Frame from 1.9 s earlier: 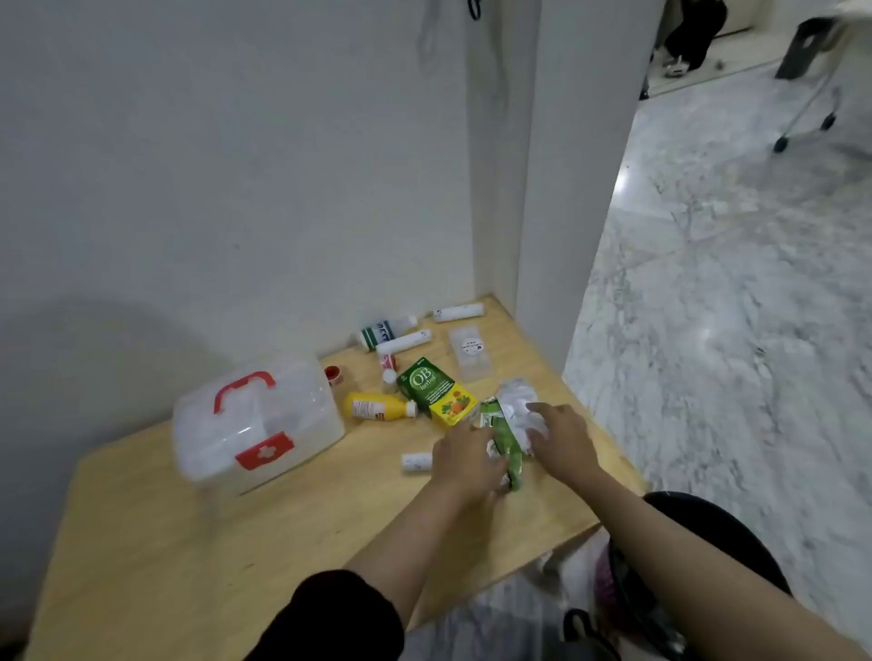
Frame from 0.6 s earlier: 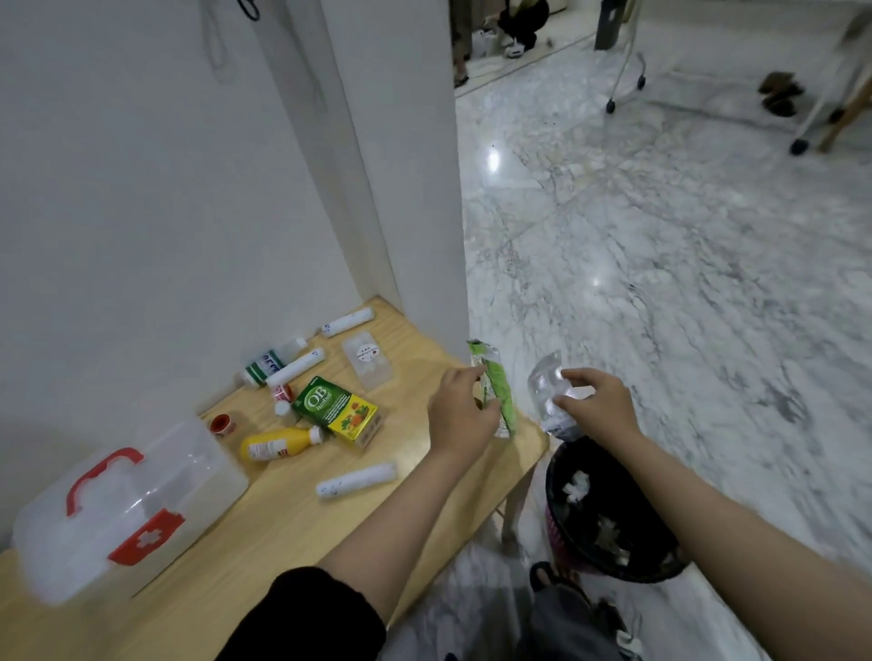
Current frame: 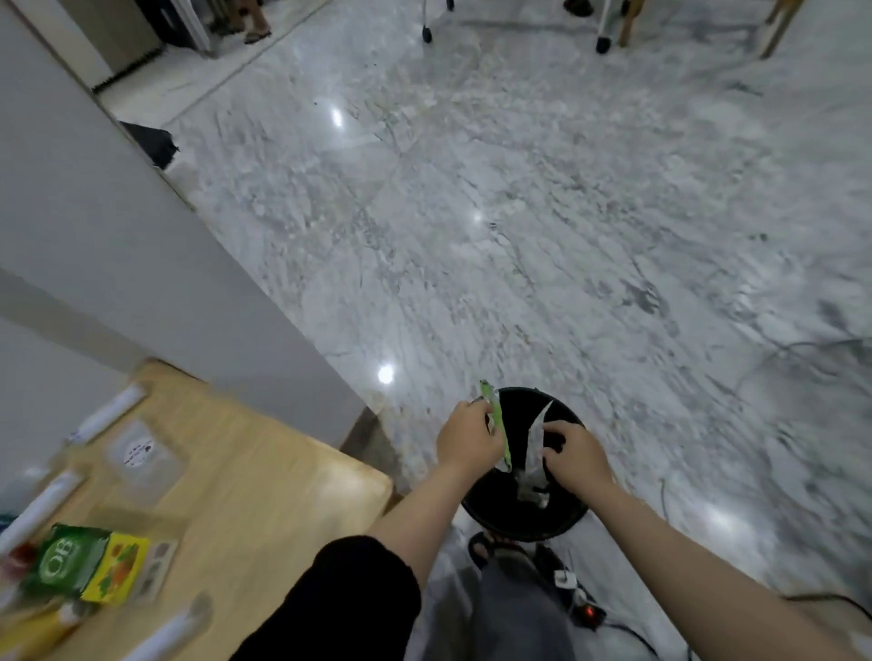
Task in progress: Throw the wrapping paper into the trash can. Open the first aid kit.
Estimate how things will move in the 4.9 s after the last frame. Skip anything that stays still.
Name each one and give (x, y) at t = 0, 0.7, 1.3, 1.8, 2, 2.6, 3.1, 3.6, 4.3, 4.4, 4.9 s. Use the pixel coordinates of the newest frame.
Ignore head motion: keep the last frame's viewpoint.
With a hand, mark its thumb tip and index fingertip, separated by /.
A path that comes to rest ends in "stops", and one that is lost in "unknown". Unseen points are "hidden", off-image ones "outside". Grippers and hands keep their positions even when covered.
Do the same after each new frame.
left hand: (501, 420)/(495, 409) (332, 441)/(324, 414) outside outside outside outside outside outside outside outside outside
right hand: (546, 447)/(546, 422) (404, 428)/(406, 405) outside outside outside outside outside outside outside outside outside

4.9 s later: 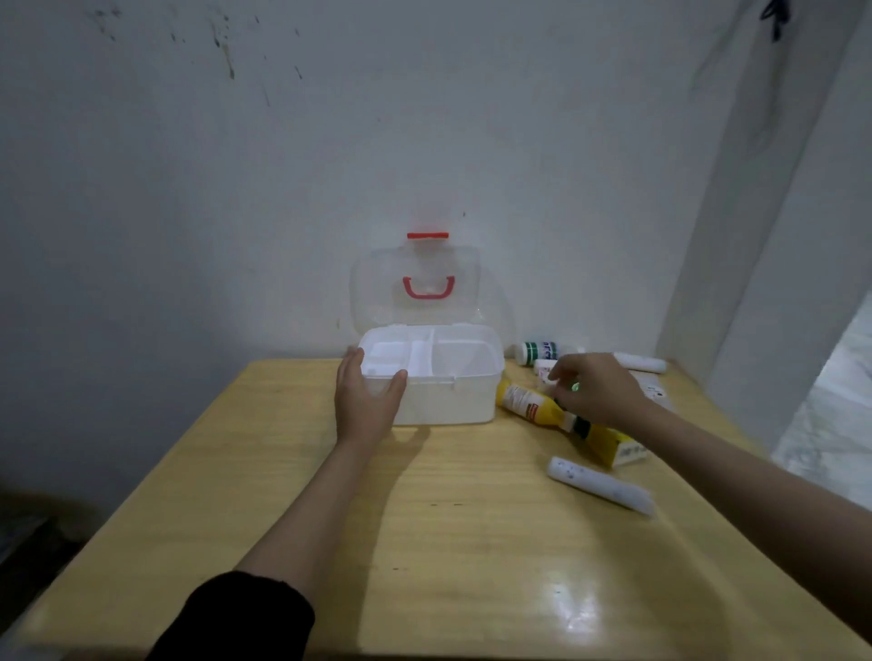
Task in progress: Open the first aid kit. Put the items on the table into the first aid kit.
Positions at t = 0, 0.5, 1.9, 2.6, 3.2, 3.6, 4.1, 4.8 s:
yellow bottle with white cap: (533, 405) (529, 403) (439, 368) stops
green and yellow medicine box: (610, 439) (610, 439) (610, 439) (603, 417) (574, 333) (480, 341) (457, 355) hidden
right hand: (550, 386)/(550, 380) (554, 416)/(557, 402) (447, 365)/(448, 345) (612, 446)/(624, 428) (601, 358)/(611, 339) (503, 329)/(498, 317) (456, 352)/(454, 339) (457, 363)/(450, 350)

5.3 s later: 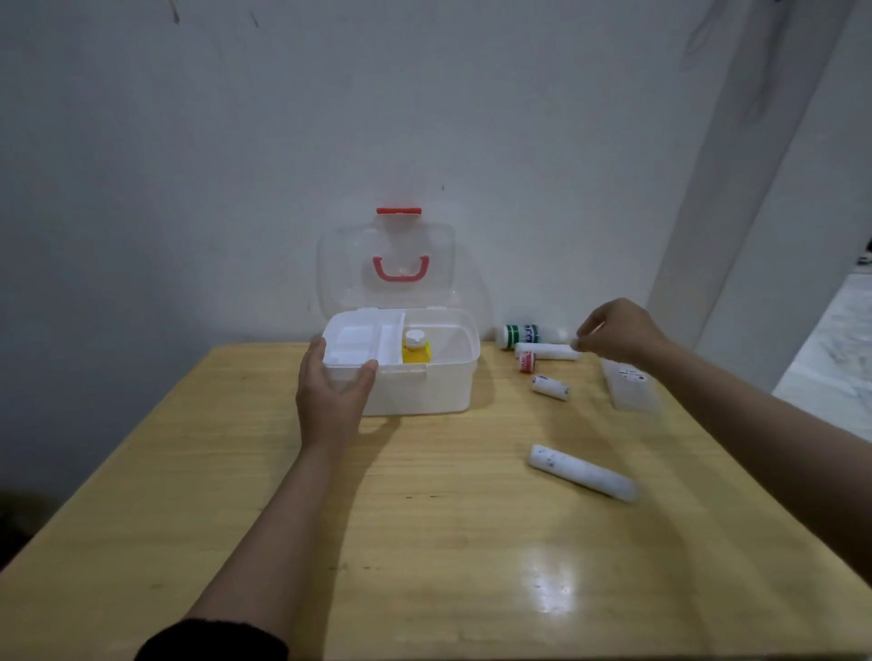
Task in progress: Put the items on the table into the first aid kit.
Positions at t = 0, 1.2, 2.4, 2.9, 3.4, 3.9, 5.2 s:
small clear plastic case: (629, 383) (526, 300) hidden hidden hidden hidden hidden
large white gauze roll: (583, 473) (583, 473) (583, 473) (583, 473) (580, 469) (527, 384) (388, 338)
right hand: (576, 347)/(583, 342) (554, 316)/(561, 306) (425, 349)/(419, 336) (543, 346)/(537, 330) (591, 490)/(581, 454) (538, 408)/(545, 392) (423, 321)/(427, 316)

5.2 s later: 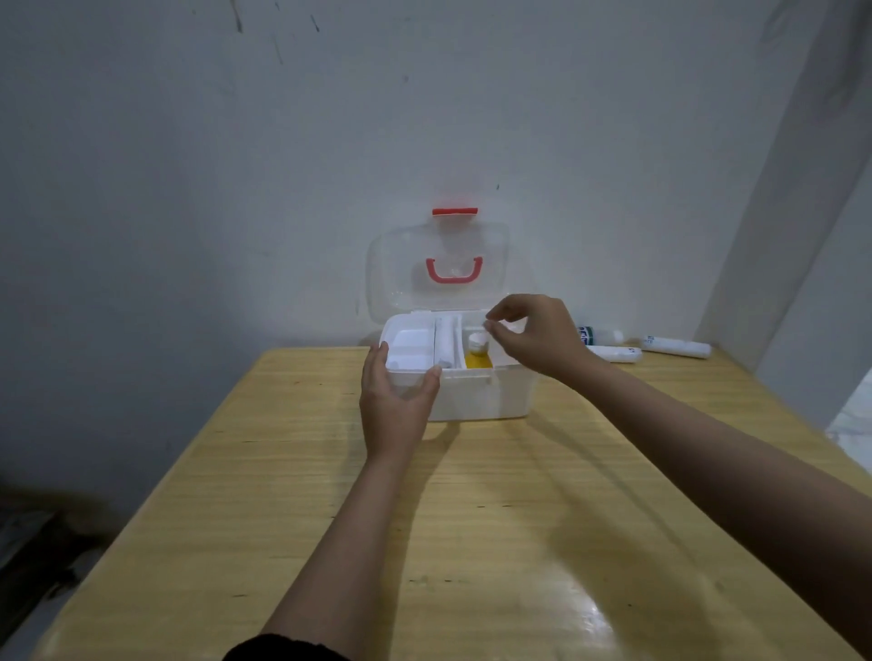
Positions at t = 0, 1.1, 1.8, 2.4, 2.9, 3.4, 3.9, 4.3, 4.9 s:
white gauze roll: (676, 348) (676, 348) (658, 345) (626, 348) (653, 348) (631, 285) (536, 329) (521, 335) (528, 337)
white gauze roll: (612, 354) (612, 354) (612, 354) (617, 360) (642, 357) (627, 299) (528, 327) (512, 336) (521, 336)
right hand: (488, 322)/(489, 318) (656, 365)/(670, 340) (654, 360)/(657, 347) (615, 372)/(619, 355) (639, 370)/(642, 357) (618, 313)/(617, 288) (536, 330)/(516, 317) (516, 343)/(499, 329) (594, 354)/(590, 340)

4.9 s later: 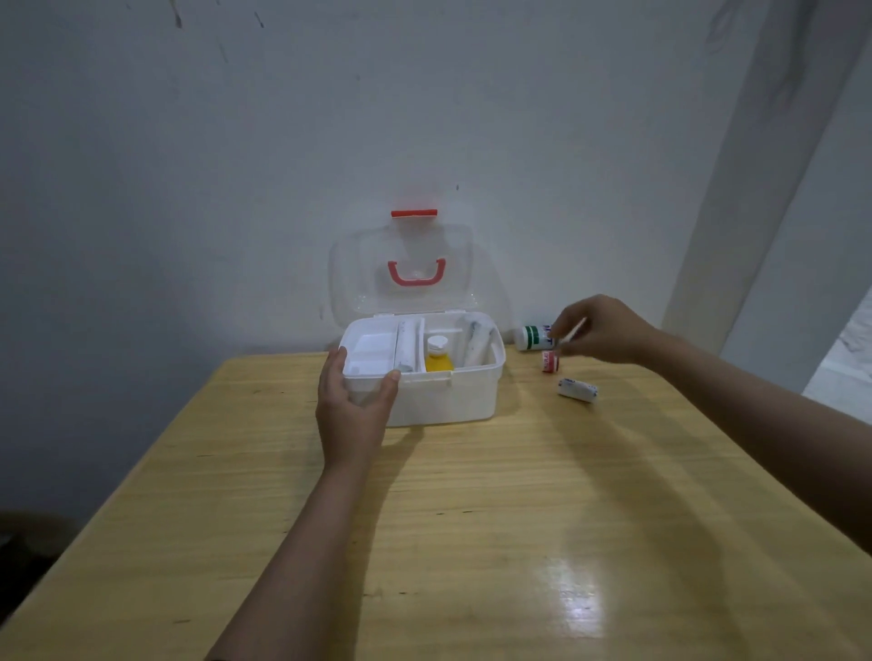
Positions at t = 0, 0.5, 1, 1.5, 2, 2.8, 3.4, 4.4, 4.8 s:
white first aid kit with clear lid and red handle: (421, 353) (422, 354) (420, 354) (418, 359) (390, 356) (372, 354) stops
short white gauze roll: (578, 390) (573, 389) (458, 299) (373, 361) (317, 367) stops
white bottle with green and blue label: (538, 337) (538, 337) (538, 337) (538, 337) (538, 337) (538, 335) (518, 303) (427, 349) (427, 349)
left hand: (392, 375)/(341, 346) (392, 376)/(341, 348) (393, 374)/(341, 346) (395, 372)/(341, 345) (361, 374)/(308, 353) (335, 377)/(286, 352) stops
right hand: (556, 354)/(551, 340) (579, 394)/(579, 391) (468, 302)/(466, 288) (385, 351)/(381, 339) (494, 301)/(491, 296) (541, 325)/(577, 329) (523, 289)/(532, 272) (458, 313)/(461, 307) (540, 356)/(568, 353)

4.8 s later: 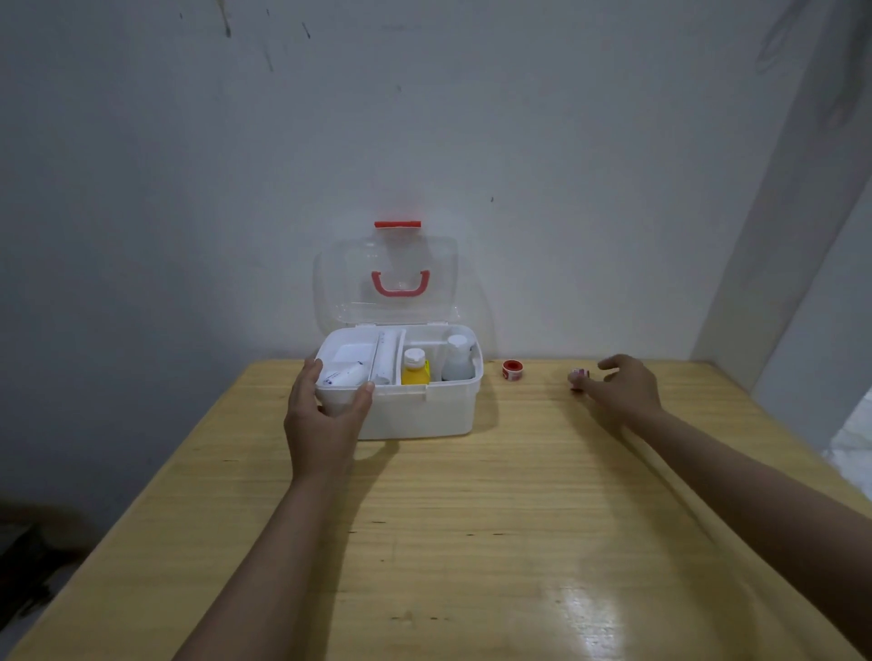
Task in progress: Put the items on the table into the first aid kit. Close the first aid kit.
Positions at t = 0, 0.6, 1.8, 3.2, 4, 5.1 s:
red and white tape roll: (579, 379) (526, 376) (491, 320) (357, 345) (357, 345) hidden
red and white tape roll: (512, 369) (512, 369) (469, 321) (333, 354) (333, 354) hidden
left hand: (365, 386)/(317, 358) (365, 387)/(318, 359) (367, 386)/(319, 360) (371, 386)/(320, 357) (370, 381)/(296, 347) (349, 363)/(346, 343)
right hand: (570, 373)/(598, 371) (523, 383)/(523, 360) (481, 329)/(481, 325) (367, 308)/(364, 290) (416, 307)/(429, 277) (392, 393)/(408, 340)

